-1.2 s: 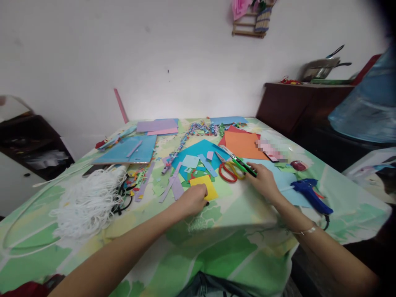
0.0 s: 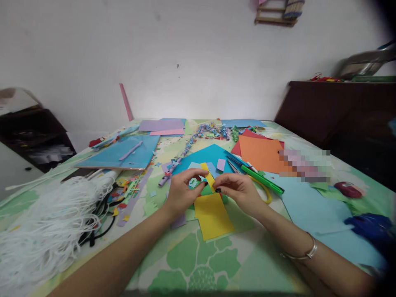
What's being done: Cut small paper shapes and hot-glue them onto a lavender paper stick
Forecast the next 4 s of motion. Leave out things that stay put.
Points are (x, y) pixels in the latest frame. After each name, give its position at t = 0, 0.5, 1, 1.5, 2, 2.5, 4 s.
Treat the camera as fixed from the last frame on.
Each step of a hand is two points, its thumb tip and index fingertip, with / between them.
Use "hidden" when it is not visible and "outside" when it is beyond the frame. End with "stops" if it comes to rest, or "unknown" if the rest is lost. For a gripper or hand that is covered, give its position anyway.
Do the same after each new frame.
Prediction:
small yellow paper strip: (208, 176) (210, 176) (212, 177) (213, 179) (211, 180) (211, 181) (215, 190)
left hand: (204, 183)/(207, 175) (209, 186)/(211, 177) (215, 187)/(215, 179) (215, 189)/(215, 180) (214, 187)/(213, 182) (214, 189)/(214, 182) (217, 192)/(212, 179)

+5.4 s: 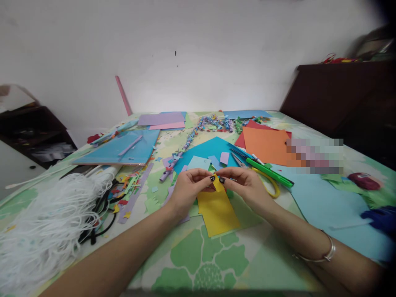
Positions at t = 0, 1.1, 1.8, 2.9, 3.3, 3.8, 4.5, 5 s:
left hand: (217, 177)/(215, 177) (216, 179)/(213, 177) (217, 181)/(215, 182) (218, 184)/(216, 186) (220, 183)/(218, 185) (216, 185)/(217, 185) (211, 188)/(216, 185) (217, 180)/(215, 183)
right hand: (220, 181)/(215, 176) (218, 185)/(219, 185) (220, 185)/(221, 185) (219, 185)/(220, 186) (222, 188)/(221, 190) (223, 188)/(222, 191) (225, 185)/(224, 188) (222, 187)/(221, 190)

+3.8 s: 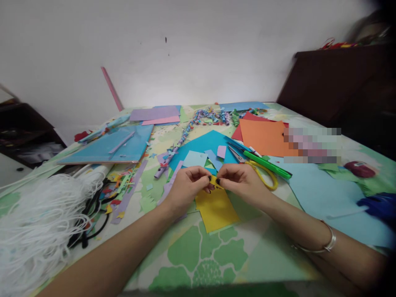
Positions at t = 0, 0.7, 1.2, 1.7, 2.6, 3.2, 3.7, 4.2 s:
red and yellow scissors: (256, 168) (256, 168) (256, 168) (256, 168) (256, 168) (247, 168) (257, 154) (240, 160)
small yellow paper strip: (213, 181) (214, 179) (213, 180) (211, 175) (211, 174) (203, 171) (202, 167) (198, 164)
left hand: (213, 180)/(214, 180) (208, 183)/(213, 180) (213, 175)/(212, 178) (213, 179)/(214, 180) (210, 178)/(212, 178) (207, 176)/(200, 171) (204, 169)/(200, 167) (201, 165)/(193, 164)
right hand: (220, 182)/(219, 186) (222, 180)/(222, 182) (219, 182)/(219, 184) (216, 179)/(215, 181) (218, 185)/(215, 186) (250, 177)/(254, 166) (251, 159)/(250, 152) (237, 170)/(231, 157)

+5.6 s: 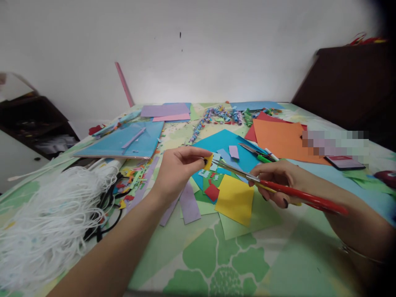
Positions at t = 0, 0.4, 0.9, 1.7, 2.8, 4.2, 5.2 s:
red and yellow scissors: (269, 184) (268, 187) (268, 188) (267, 189) (265, 185) (248, 184) (250, 184)
small yellow paper strip: (209, 162) (212, 168) (214, 170) (215, 171) (209, 165) (216, 167) (213, 166)
left hand: (207, 163)/(211, 154) (210, 169)/(216, 160) (212, 171)/(218, 162) (214, 174)/(218, 163) (206, 171)/(211, 162) (217, 168)/(219, 164) (217, 166)/(215, 161)
right hand: (269, 203)/(249, 186) (264, 202)/(246, 186) (259, 200)/(243, 187) (261, 202)/(244, 188) (263, 196)/(248, 184) (235, 201)/(238, 175) (239, 195)/(241, 176)

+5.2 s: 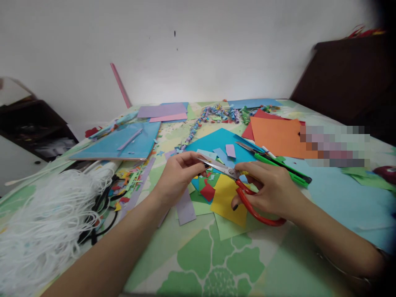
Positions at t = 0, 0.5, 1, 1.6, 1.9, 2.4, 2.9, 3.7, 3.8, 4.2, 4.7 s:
left hand: (210, 166)/(207, 161) (207, 163)/(206, 160) (207, 160)/(204, 151) (211, 166)/(207, 158) (212, 167)/(207, 158) (212, 167)/(207, 158) (212, 167)/(207, 158) (208, 165)/(204, 155) stops
right hand: (233, 195)/(235, 175) (236, 186)/(238, 170) (233, 191)/(234, 171) (233, 193)/(233, 173) (232, 192)/(232, 173) (232, 192)/(232, 173) (233, 193)/(232, 173) (232, 192)/(233, 176) (232, 192)/(233, 176) (232, 192)/(233, 176) (235, 184)/(237, 169)

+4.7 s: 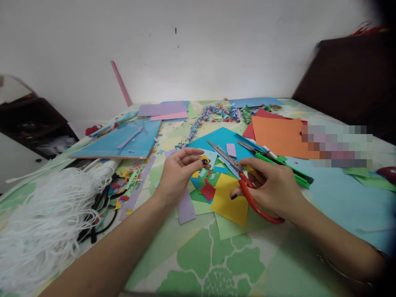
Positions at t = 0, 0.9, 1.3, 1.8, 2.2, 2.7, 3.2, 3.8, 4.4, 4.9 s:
red and yellow scissors: (244, 180) (239, 185) stops
left hand: (208, 161)/(203, 153) (210, 163)/(203, 153) (210, 165)/(203, 152) (209, 164)/(202, 152) (208, 164)/(202, 151) (207, 162)/(201, 150) (205, 159)/(197, 149) (205, 158)/(196, 148) (207, 161)/(200, 151) (206, 162)/(201, 151)
right hand: (235, 184)/(238, 169) (229, 196)/(232, 178) (232, 194)/(232, 177) (233, 193)/(232, 178) (227, 198)/(232, 178) (228, 197)/(232, 178) (230, 195)/(232, 177) (233, 190)/(234, 176) (230, 194)/(232, 177) (230, 193)/(232, 180)

